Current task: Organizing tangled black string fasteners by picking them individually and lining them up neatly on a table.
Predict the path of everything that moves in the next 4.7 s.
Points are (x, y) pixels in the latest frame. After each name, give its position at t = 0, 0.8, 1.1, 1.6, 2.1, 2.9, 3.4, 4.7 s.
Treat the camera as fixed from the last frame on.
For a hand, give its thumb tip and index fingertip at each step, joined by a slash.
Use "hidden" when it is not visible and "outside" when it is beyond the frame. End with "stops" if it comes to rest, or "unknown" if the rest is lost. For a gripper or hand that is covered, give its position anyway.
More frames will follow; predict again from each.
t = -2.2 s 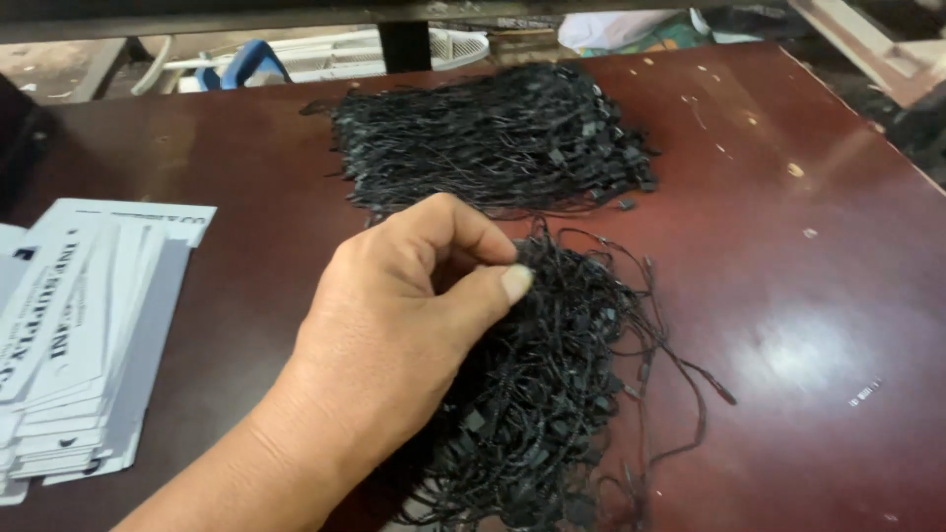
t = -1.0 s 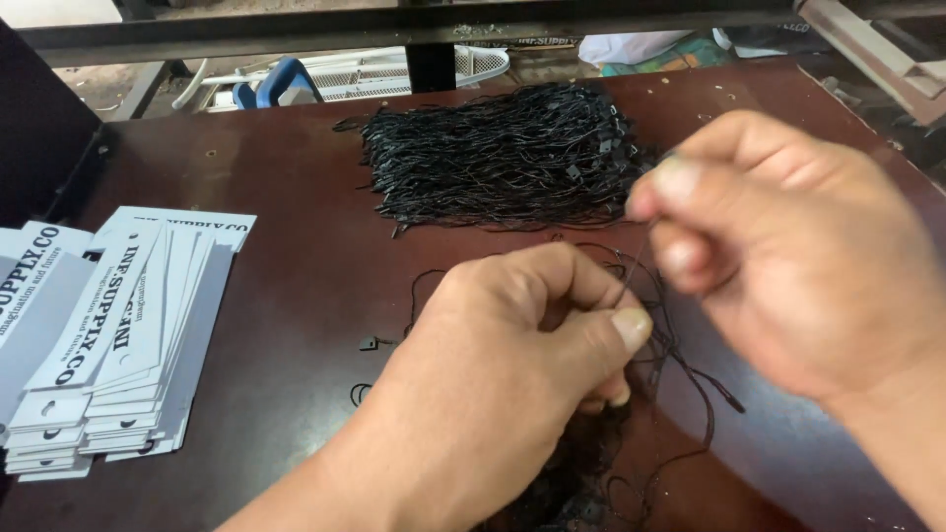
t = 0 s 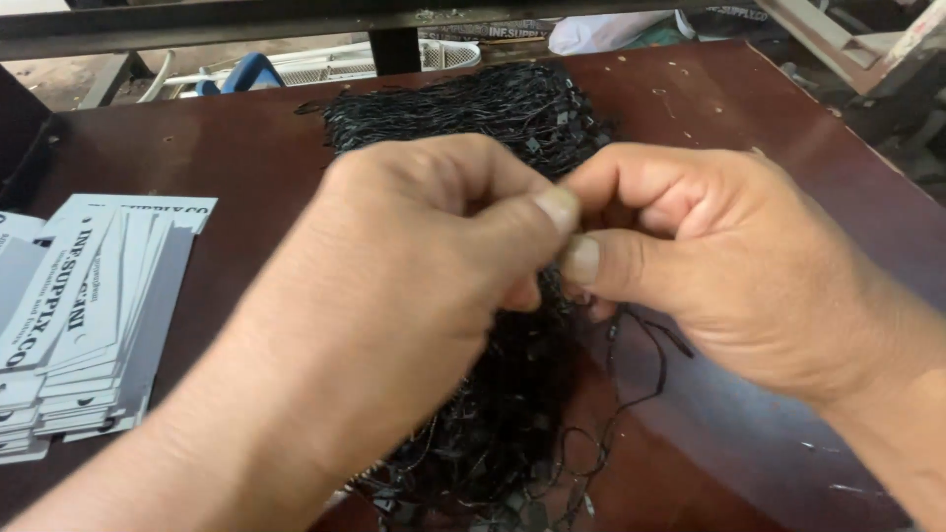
black string fastener: (571, 233) (519, 213) (479, 197) (486, 197) (479, 198) (485, 189) (486, 190) hidden
left hand: (566, 201)/(550, 274) (356, 242)/(371, 271) (328, 191)/(329, 222) (352, 201)/(363, 220) (347, 193)/(355, 215) (369, 188)/(356, 206) (368, 188)/(357, 207) (351, 179)/(347, 184)
right hand: (559, 256)/(536, 235) (672, 192)/(644, 181) (623, 163)/(623, 165) (603, 179)/(601, 192) (604, 192)/(599, 203) (593, 162)/(601, 169) (600, 156)/(603, 167) (554, 283)/(568, 285)

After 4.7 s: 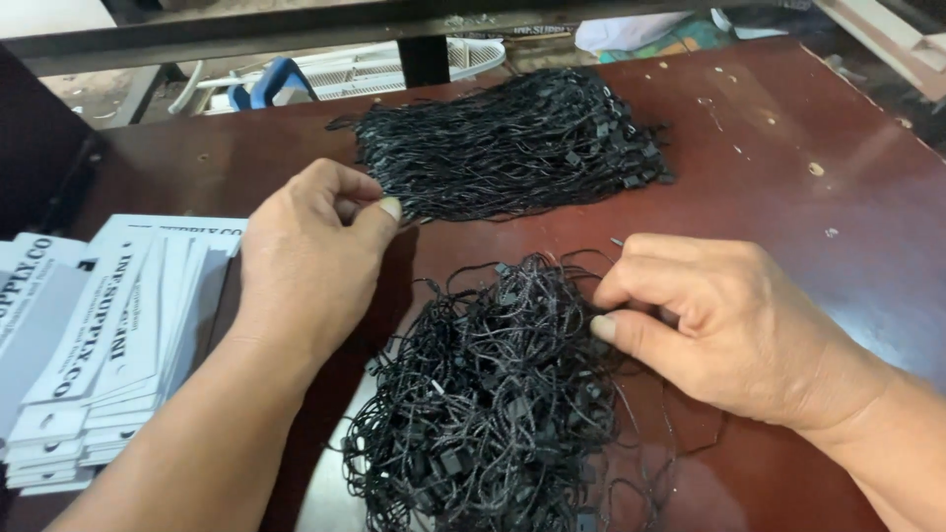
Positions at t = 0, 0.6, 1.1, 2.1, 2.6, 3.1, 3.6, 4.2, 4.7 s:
left hand: (384, 202)/(380, 205) (376, 217)/(379, 217) (385, 227)/(389, 235) (529, 318)/(505, 296) (465, 285)/(479, 289) (494, 294)/(490, 302) (509, 289)/(512, 281) (589, 382)/(577, 301) (606, 326)/(574, 254)
right hand: (596, 316)/(610, 317) (627, 282)/(621, 295) (677, 247)/(663, 254) (580, 338)/(570, 310) (645, 291)/(628, 284) (592, 379)/(597, 348) (616, 310)/(625, 303) (637, 275)/(618, 274) (637, 270)/(638, 259)

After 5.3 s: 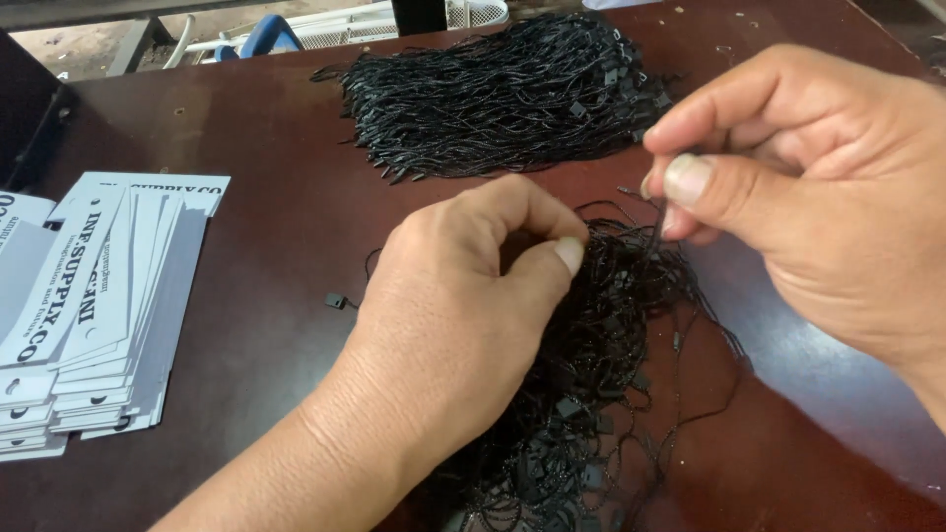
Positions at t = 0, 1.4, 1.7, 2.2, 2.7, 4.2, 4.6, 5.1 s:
black string fastener: (655, 222) (550, 158) (536, 166) (520, 164) (530, 169) stops
black string fastener: hidden hidden hidden hidden hidden (606, 233) (645, 207) (653, 125)
left hand: (576, 253)/(588, 248) (375, 183)/(375, 224) (379, 176)/(383, 200) (381, 169)/(380, 179) (481, 221)/(464, 239) (531, 239)/(520, 207) (662, 247)/(663, 234) (512, 204)/(505, 240)
right hand: (650, 169)/(661, 146) (720, 128)/(727, 122) (682, 142)/(688, 141) (651, 127)/(652, 121) (623, 232)/(616, 210) (626, 244)/(636, 236) (669, 156)/(699, 121) (808, 48)/(812, 18)

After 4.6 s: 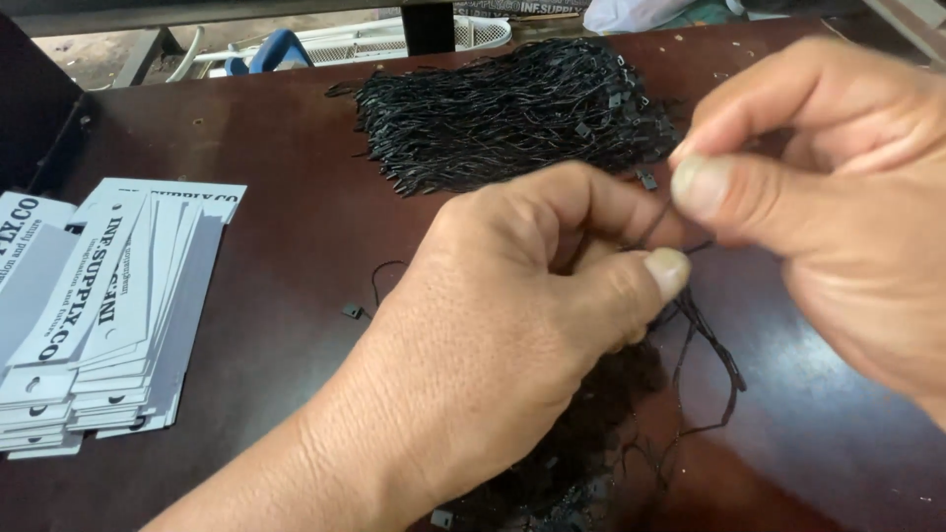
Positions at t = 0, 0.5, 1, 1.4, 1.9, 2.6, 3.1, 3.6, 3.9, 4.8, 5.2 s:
black string fastener: (655, 225) (662, 148) (568, 254) (533, 187) (538, 200) (535, 189) (556, 188) stops
black string fastener: hidden hidden hidden hidden hidden hidden hidden (621, 244) (626, 240) (637, 242) (640, 237)
left hand: (674, 261)/(672, 250) (534, 219)/(527, 252) (453, 288)/(453, 300) (391, 207)/(399, 227) (397, 215)/(400, 233) (389, 192)/(388, 207) (532, 280)/(510, 266) (503, 286)/(495, 280) (515, 284)/(507, 274) (510, 284)/(507, 275) (509, 275)/(506, 266)
right hand: (677, 178)/(705, 147) (804, 81)/(808, 55) (687, 246)/(663, 238) (678, 171)/(670, 168) (667, 172)/(663, 169) (663, 152)/(666, 160) (612, 295)/(602, 270) (649, 246)/(650, 230) (648, 241)/(635, 226) (662, 241)/(657, 227) (678, 212)/(670, 218)

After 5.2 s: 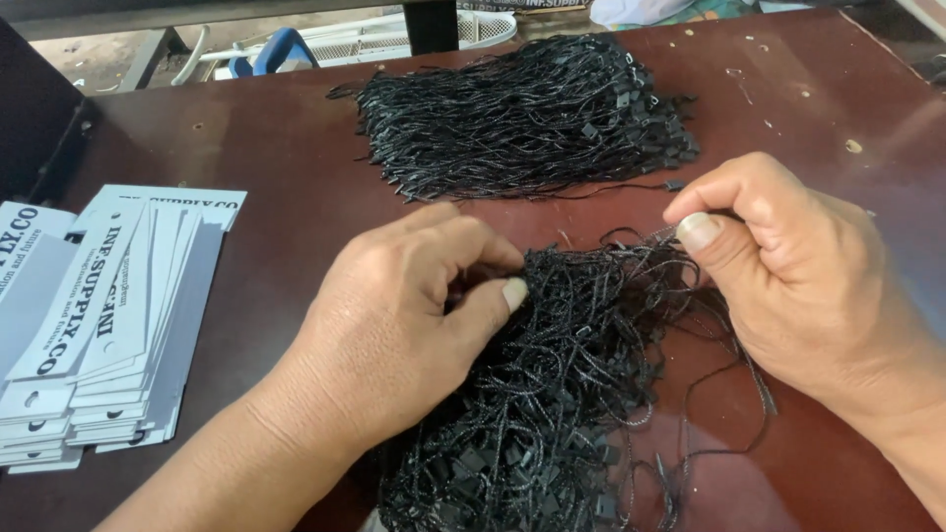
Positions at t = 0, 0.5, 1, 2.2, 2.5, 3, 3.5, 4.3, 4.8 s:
black string fastener: (650, 244) (627, 260) (645, 261) (682, 228) (639, 249) (698, 235) (650, 214) (634, 151) (642, 172)
left hand: (514, 285)/(511, 275) (630, 300)/(646, 271) (654, 275)/(640, 295) (580, 227)/(574, 269) (628, 237)/(633, 271) (653, 302)/(615, 353) (558, 290)/(578, 302) (470, 178)/(488, 226) (576, 180)/(572, 227)
right hand: (691, 218)/(683, 224) (636, 239)/(643, 223) (654, 243)/(659, 223) (740, 176)/(730, 163) (636, 247)/(604, 189) (740, 149)/(721, 156) (825, 109)/(801, 114) (807, 120)/(789, 126) (709, 136)/(700, 135)

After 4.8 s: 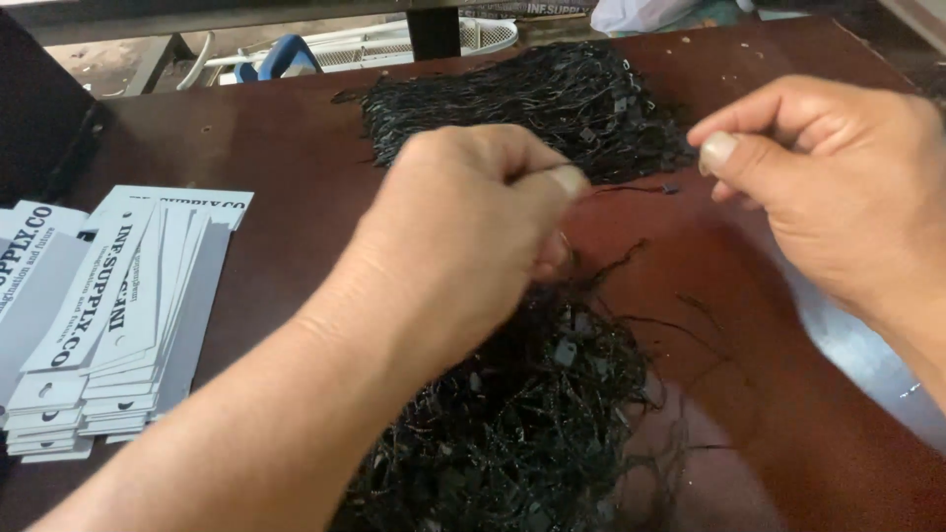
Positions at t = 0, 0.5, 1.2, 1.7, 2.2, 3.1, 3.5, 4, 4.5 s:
black string fastener: (636, 171) (540, 202) (539, 198) (519, 183) hidden hidden hidden hidden hidden
black string fastener: hidden hidden hidden hidden hidden (481, 277) (481, 279) (524, 248) (568, 196)
left hand: (571, 179)/(567, 225) (404, 216)/(405, 234) (475, 221)/(462, 228) (504, 233)/(466, 202) (460, 205)/(444, 244) (470, 261)/(456, 275) (475, 272)/(448, 279) (528, 246)/(522, 276) (553, 233)/(549, 242)
right hand: (702, 138)/(694, 136) (685, 179)/(669, 188) (635, 199)/(611, 197) (597, 205)/(576, 166) (642, 276)/(632, 274) (643, 259)/(650, 273) (661, 234)/(662, 250) (528, 256)/(535, 242) (607, 127)/(588, 125)

